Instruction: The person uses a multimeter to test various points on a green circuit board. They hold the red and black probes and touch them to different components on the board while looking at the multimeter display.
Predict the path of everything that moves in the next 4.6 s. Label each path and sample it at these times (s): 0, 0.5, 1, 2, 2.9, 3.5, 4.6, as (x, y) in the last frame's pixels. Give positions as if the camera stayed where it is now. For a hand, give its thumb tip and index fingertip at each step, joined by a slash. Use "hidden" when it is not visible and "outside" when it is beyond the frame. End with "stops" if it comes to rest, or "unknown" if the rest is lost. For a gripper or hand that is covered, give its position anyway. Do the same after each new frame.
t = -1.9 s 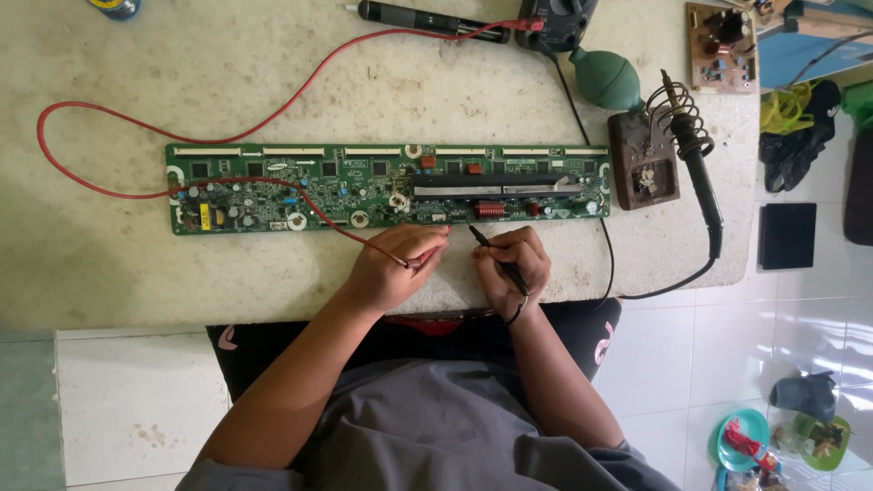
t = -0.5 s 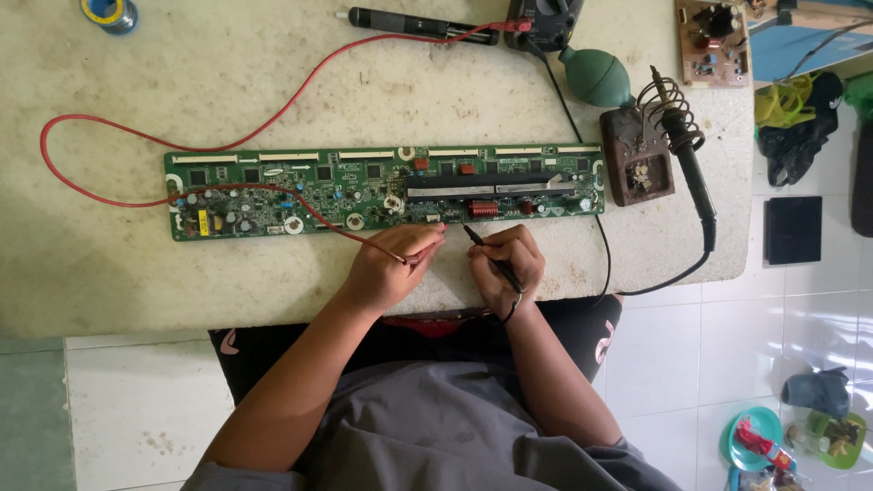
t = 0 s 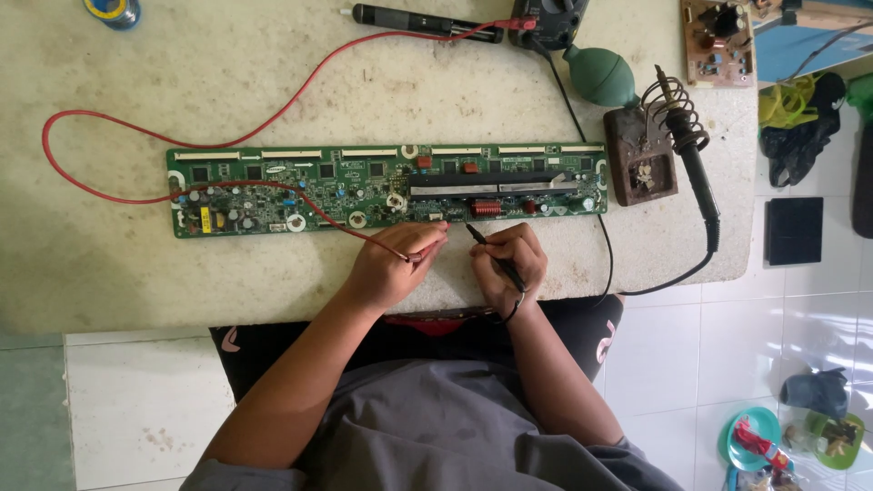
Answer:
black multimeter probe: (496, 256) (497, 258) (497, 256) (498, 256) (534, 256) (533, 256) (487, 272)
left hand: (444, 239)/(446, 238) (442, 240)/(445, 238) (442, 239)/(445, 238) (443, 240)/(444, 239) (441, 240)/(442, 239) (441, 241)/(442, 239) (444, 254)/(448, 258)
right hand: (483, 245)/(491, 258) (484, 245)/(489, 258) (483, 245)/(489, 258) (484, 244)/(491, 258) (525, 246)/(532, 260) (520, 245)/(525, 255) (482, 265)/(484, 277)

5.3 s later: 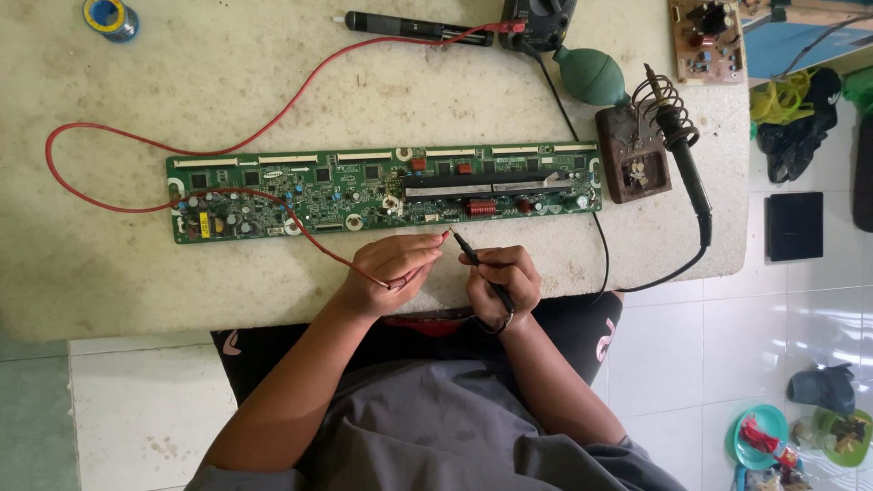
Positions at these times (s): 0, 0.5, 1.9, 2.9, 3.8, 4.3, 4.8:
red multimeter probe: (419, 262) (419, 262) (346, 156) (351, 158) stops
black multimeter probe: (483, 271) (483, 272) (470, 160) (451, 170) stops
left hand: (438, 253)/(442, 257) (437, 251)/(441, 255) (368, 164)/(368, 153) (370, 162)/(369, 153) (374, 167)/(374, 158) stops
right hand: (475, 264)/(478, 275) (476, 264)/(478, 275) (448, 164)/(455, 157) (426, 172)/(436, 174) stops

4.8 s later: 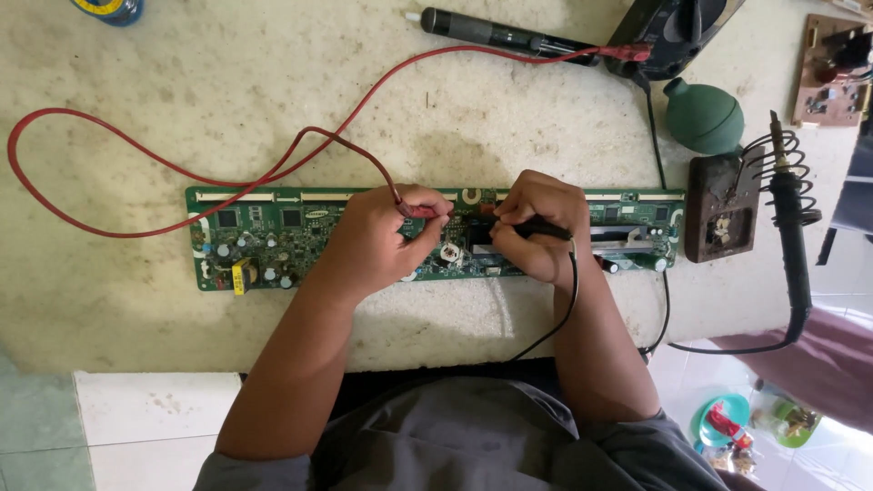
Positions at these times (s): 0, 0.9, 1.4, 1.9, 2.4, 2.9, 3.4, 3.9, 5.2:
left hand: (441, 216)/(447, 212) (442, 217)/(447, 213) (442, 217)/(446, 212) (441, 218)/(446, 213) (442, 217)/(447, 213) (444, 218)/(446, 211) (443, 218)/(446, 211) (441, 224)/(437, 225) (441, 222)/(439, 228)

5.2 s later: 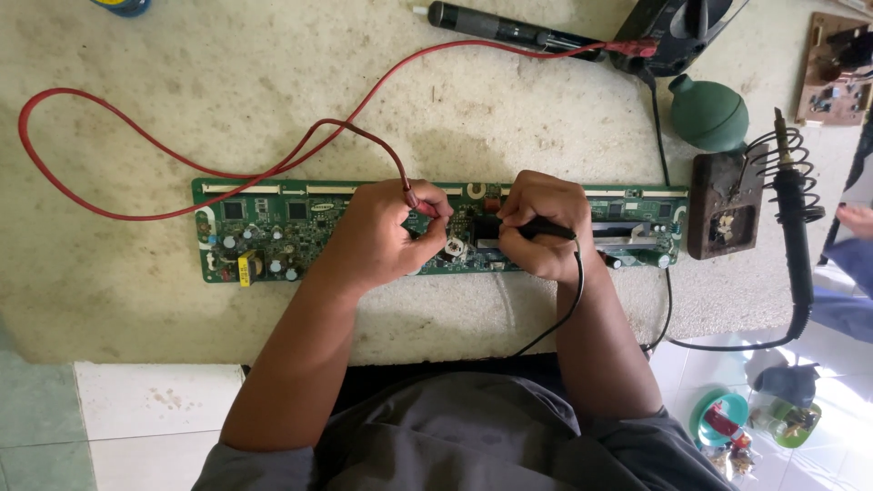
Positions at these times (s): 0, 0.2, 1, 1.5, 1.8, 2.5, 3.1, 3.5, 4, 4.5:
black multimeter probe: (539, 226) (559, 214) (587, 245) (584, 234) stops
right hand: (509, 224)/(518, 234) (518, 216)/(534, 218) (549, 238)/(561, 246) (543, 229)/(557, 239) stops

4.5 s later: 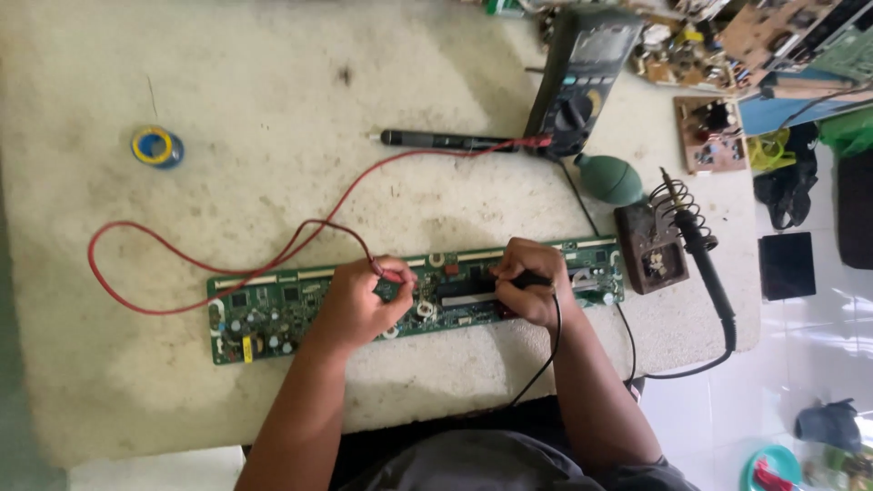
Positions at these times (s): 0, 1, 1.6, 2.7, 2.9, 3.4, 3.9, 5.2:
red multimeter probe: (393, 277) (393, 271) (392, 271) (391, 275) (388, 277) (385, 274) (385, 274) (508, 345)
black multimeter probe: (524, 280) (522, 271) (521, 273) (662, 347) (647, 347) (642, 348) (638, 344) (633, 342)
left hand: (415, 281)/(411, 285) (416, 282)/(415, 283) (415, 284)/(415, 281) (410, 285)/(410, 281) (409, 285)/(409, 283) (405, 284)/(404, 280) (408, 285)/(406, 281) (525, 341)/(530, 345)
right hand: (496, 283)/(505, 283) (497, 274)/(505, 277) (496, 276)/(506, 276) (650, 338)/(658, 352) (640, 337)/(645, 352) (633, 341)/(634, 332) (631, 335)/(633, 340) (628, 330)/(633, 342)

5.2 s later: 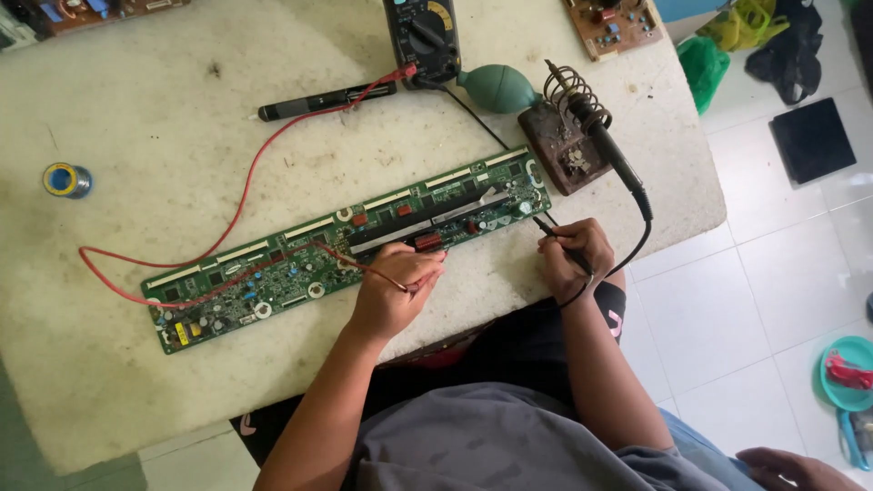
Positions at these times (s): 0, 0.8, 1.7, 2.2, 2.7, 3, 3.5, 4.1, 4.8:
black multimeter probe: (566, 247) (564, 247) (565, 246) (574, 212) (577, 217) stops
right hand: (559, 237)/(564, 246) (558, 238)/(562, 248) (559, 238)/(562, 247) (554, 206)/(562, 208) (555, 210)/(564, 213) (553, 210)/(561, 213) (553, 210)/(561, 213) (554, 208)/(561, 212) (558, 212)/(568, 220)

